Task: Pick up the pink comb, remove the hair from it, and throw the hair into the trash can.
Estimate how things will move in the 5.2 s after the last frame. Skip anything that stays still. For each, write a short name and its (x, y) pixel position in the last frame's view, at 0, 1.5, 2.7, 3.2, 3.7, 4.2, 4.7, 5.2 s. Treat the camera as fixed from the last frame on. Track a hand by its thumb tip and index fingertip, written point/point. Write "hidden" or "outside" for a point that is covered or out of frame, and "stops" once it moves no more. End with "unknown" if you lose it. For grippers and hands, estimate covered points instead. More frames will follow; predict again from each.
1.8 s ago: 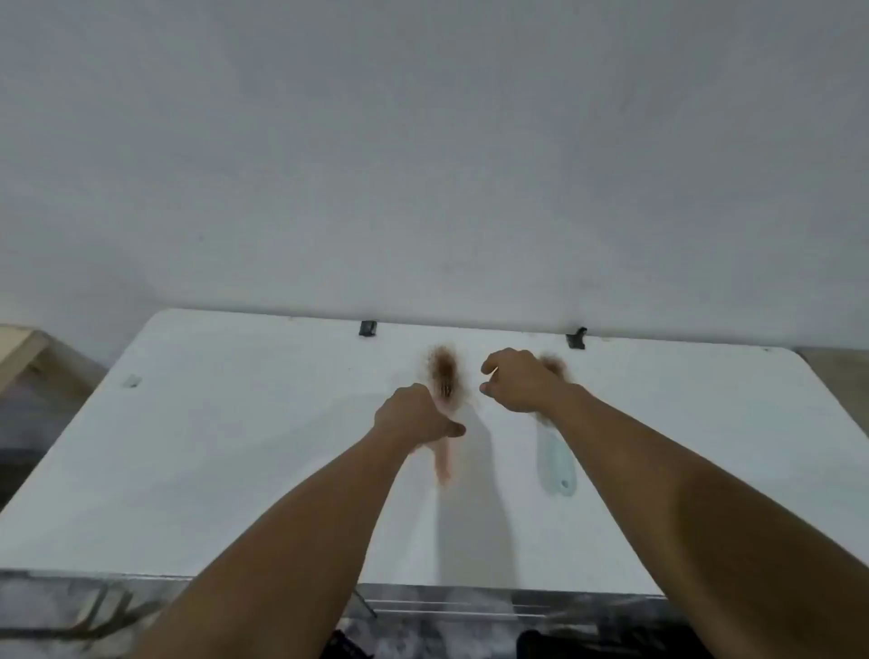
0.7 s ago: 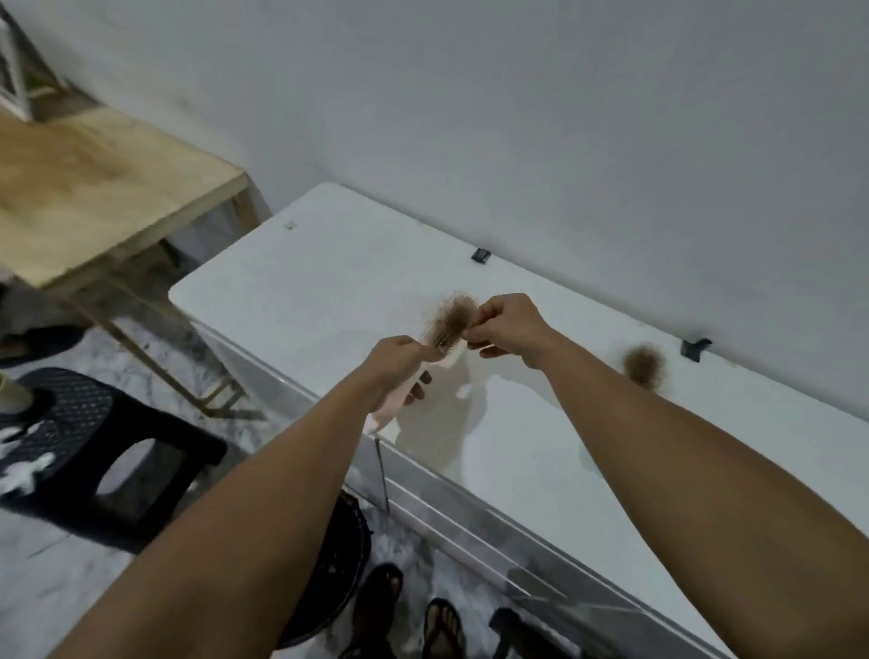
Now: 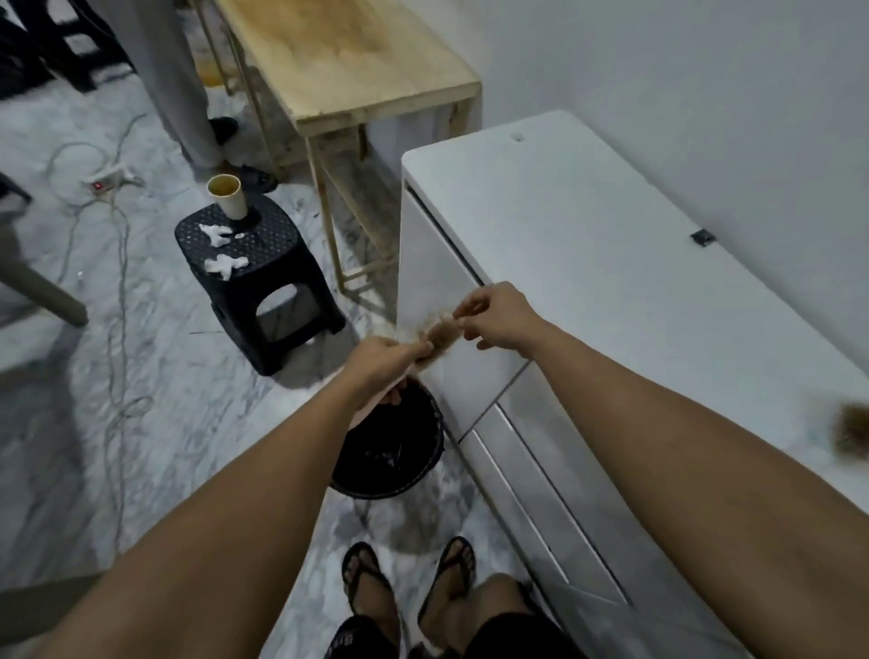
pink hairbrush: (407, 364) (368, 466) (357, 462) (340, 460) (339, 454) (342, 450) (337, 453) (351, 448)
clump of brown hair: (437, 334) (378, 447) (379, 447) (380, 442) stops
left hand: (434, 345)/(415, 369) (390, 450)/(374, 475) (379, 446)/(358, 461) (358, 445)/(339, 463) (353, 438)/(340, 457) (357, 435)/(343, 450) (350, 436)/(338, 453) (367, 431)/(353, 446)
right hand: (460, 323)/(459, 320) (392, 442)/(388, 442) (386, 448)/(373, 418) (405, 433)/(401, 438) (418, 427)/(409, 431) (392, 435)/(387, 434) (405, 436)/(389, 423) (386, 441)/(384, 413)

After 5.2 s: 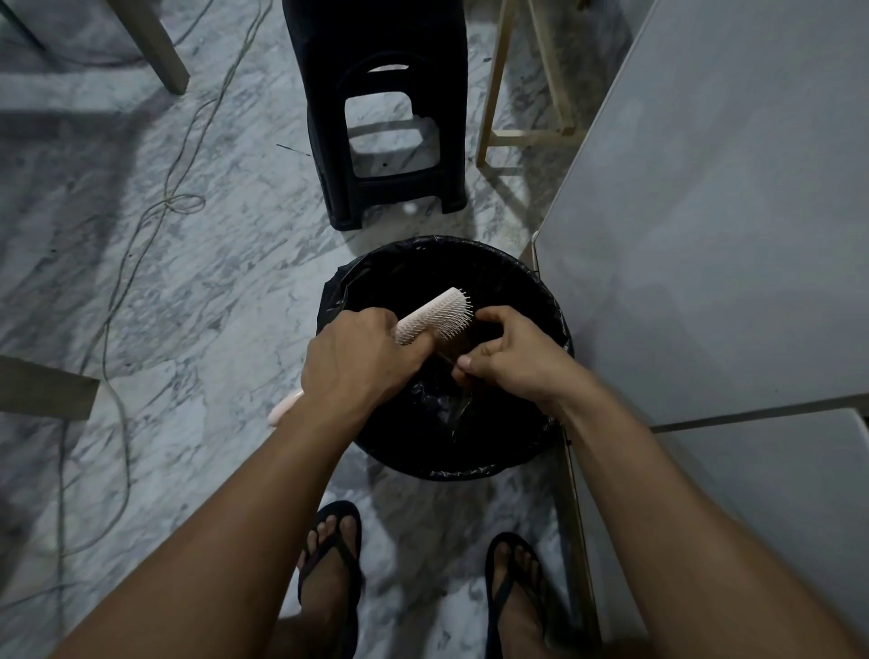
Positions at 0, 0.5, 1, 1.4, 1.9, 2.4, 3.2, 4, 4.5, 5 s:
pink hairbrush: (387, 341) (332, 331) (361, 322) (394, 321) (341, 318) (392, 342) (394, 356) (400, 353) (397, 339) (414, 328)
clump of brown hair: (452, 357) (467, 357) (464, 369) (432, 363) (496, 384) (438, 369) (433, 376) (438, 369) (441, 356) (437, 373)
left hand: (434, 326)/(395, 343) (380, 312)/(343, 333) (410, 297)/(371, 340) (444, 295)/(395, 336) (392, 289)/(358, 332) (425, 347)/(402, 370) (412, 341)/(409, 364) (404, 346)/(414, 364) (390, 338)/(406, 348) (425, 334)/(419, 326)
right hand: (461, 365)/(480, 316) (533, 370)/(529, 325) (500, 374)/(488, 324) (440, 357)/(423, 343) (512, 342)/(504, 370) (436, 359)/(425, 318) (446, 335)/(439, 324) (440, 339)/(431, 320) (456, 342)/(458, 299) (451, 333)/(439, 347)

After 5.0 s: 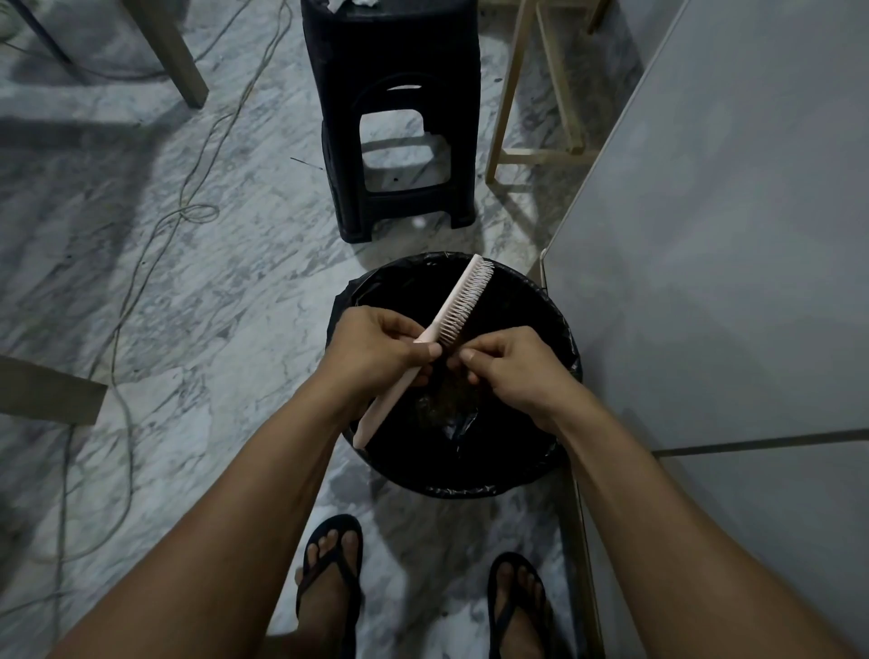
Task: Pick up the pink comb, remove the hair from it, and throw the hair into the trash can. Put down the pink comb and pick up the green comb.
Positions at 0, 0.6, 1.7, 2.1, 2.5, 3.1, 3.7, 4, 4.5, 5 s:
pink hairbrush: (425, 345) (416, 336) (424, 368) (435, 377) (421, 388) (384, 348) hidden hidden hidden hidden
clump of brown hair: (447, 390) (457, 414) (457, 414) (457, 414) (457, 414) (457, 414) hidden hidden hidden hidden
left hand: (436, 351)/(430, 344) (423, 322)/(425, 323) (442, 348)/(444, 367) (447, 360)/(452, 379) (432, 375)/(433, 392) (392, 329)/(396, 352) unknown
right hand: (461, 351)/(450, 364) (491, 366)/(476, 323) (471, 339)/(469, 290) (477, 322)/(473, 314) (511, 318)/(507, 315) (497, 375)/(484, 373) unknown

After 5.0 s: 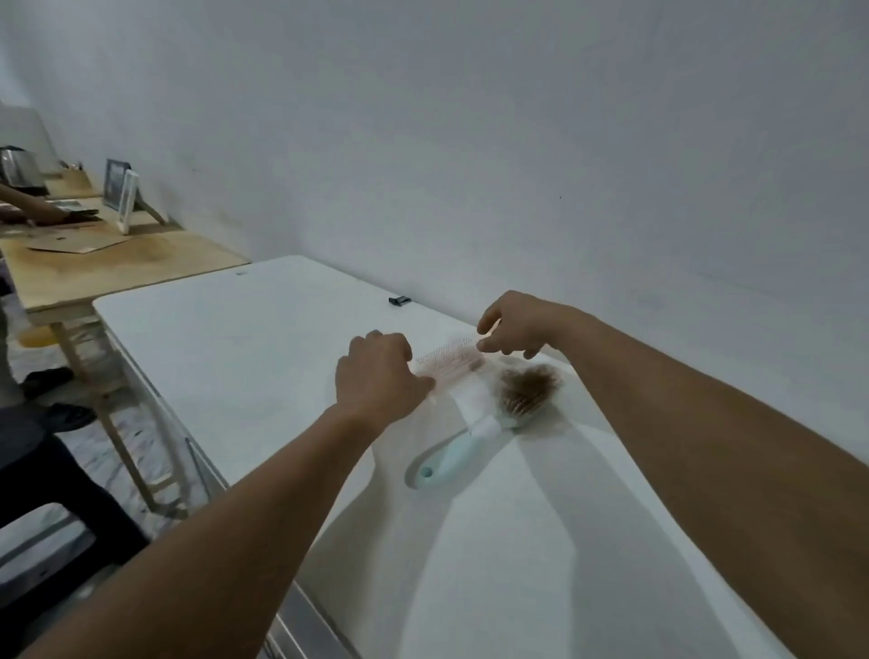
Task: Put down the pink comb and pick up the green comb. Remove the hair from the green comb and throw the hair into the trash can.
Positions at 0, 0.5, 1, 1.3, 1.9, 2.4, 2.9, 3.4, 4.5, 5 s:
pink hairbrush: (418, 371) (409, 397) (409, 397) (409, 397) hidden hidden hidden hidden hidden hidden
mint green hairbrush: (481, 432) (467, 425) (166, 481) outside outside outside outside outside outside outside
clump of brown hair: (527, 389) (506, 394) (233, 401) outside outside outside outside outside outside outside
left hand: (430, 375)/(409, 356) (474, 452)/(459, 445) (206, 437)/(196, 474) outside outside outside outside outside outside outside
right hand: (479, 349)/(480, 339) (535, 384)/(520, 380) (262, 359)/(232, 375) (1, 502)/outside (42, 620)/(34, 622) outside outside (147, 632)/(137, 634) (153, 635)/(144, 653) outside/(102, 618)

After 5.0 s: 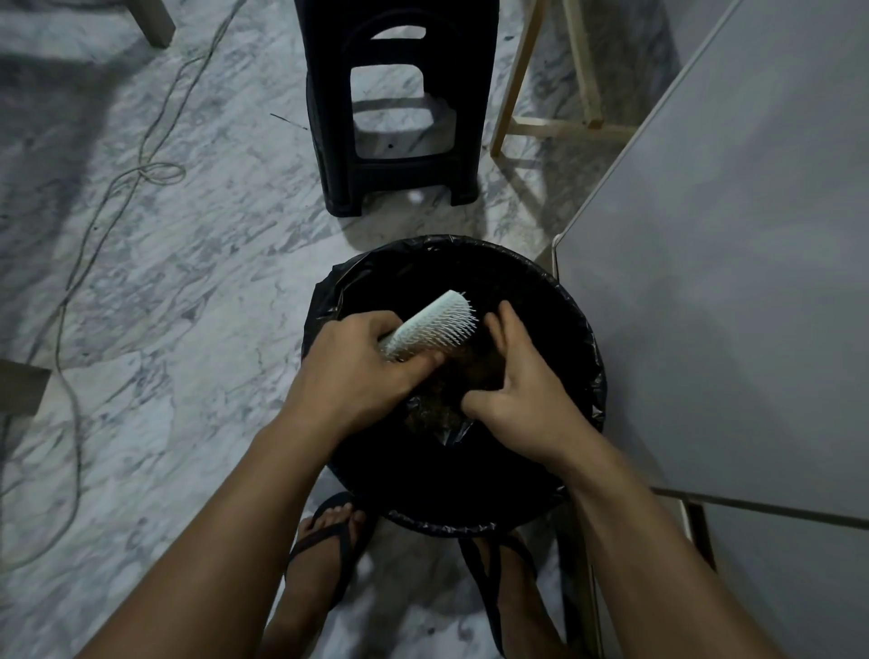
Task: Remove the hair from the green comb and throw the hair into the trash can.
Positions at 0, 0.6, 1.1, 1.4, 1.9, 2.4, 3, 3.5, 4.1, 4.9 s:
mint green hairbrush: (383, 355) (354, 339) (395, 387) (397, 384) (390, 371) (334, 348) (388, 343) (388, 359) (395, 387) (397, 385)
clump of brown hair: (459, 378) (456, 382) (446, 384) (445, 382) (478, 359) (465, 331) (444, 367) (462, 398) (468, 385) (460, 414)
left hand: (442, 346)/(411, 352) (404, 323)/(379, 332) (411, 363)/(413, 387) (428, 343)/(423, 377) (434, 335)/(415, 370) (375, 310)/(358, 349) (423, 312)/(411, 335) (422, 326)/(419, 351) (427, 378)/(427, 390) (415, 392)/(445, 375)
right hand: (453, 395)/(499, 293) (551, 376)/(527, 369) (475, 375)/(460, 325) (461, 366)/(450, 353) (542, 332)/(524, 330) (641, 311)/(614, 309) (462, 367)/(446, 383) (513, 378)/(498, 345) (511, 328)/(501, 322) (446, 370)/(431, 352)

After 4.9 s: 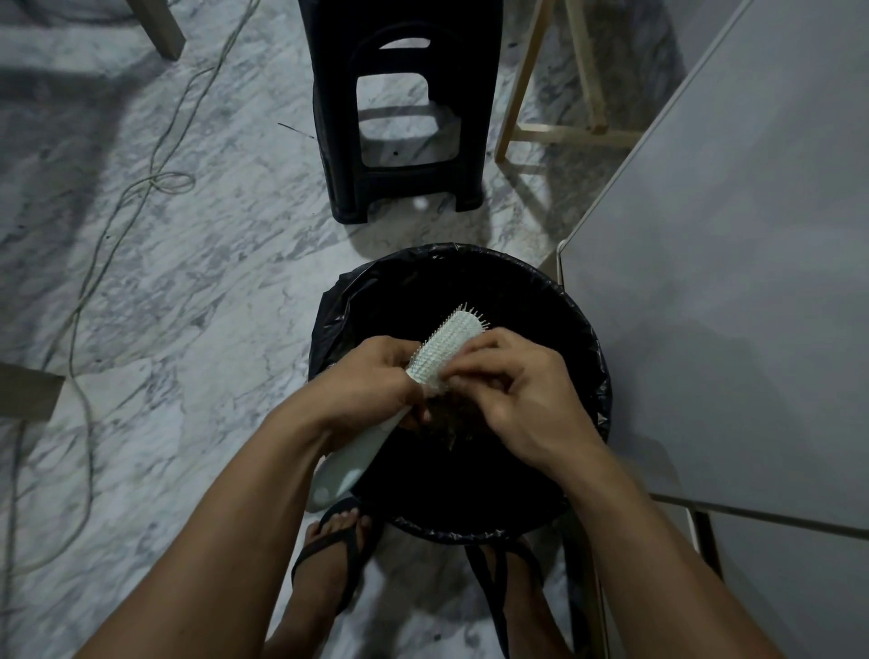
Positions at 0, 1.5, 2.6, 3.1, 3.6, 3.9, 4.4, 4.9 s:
mint green hairbrush: (403, 393) (407, 362) (422, 351) hidden (390, 320) (476, 395) hidden hidden
left hand: (421, 400)/(450, 383) (414, 357)/(428, 340) (375, 440)/(413, 392) unknown
right hand: (451, 378)/(437, 360) (545, 372)/(517, 331) (792, 281)/(651, 292) (601, 403)/(600, 456) (689, 352)/(645, 285) outside unknown

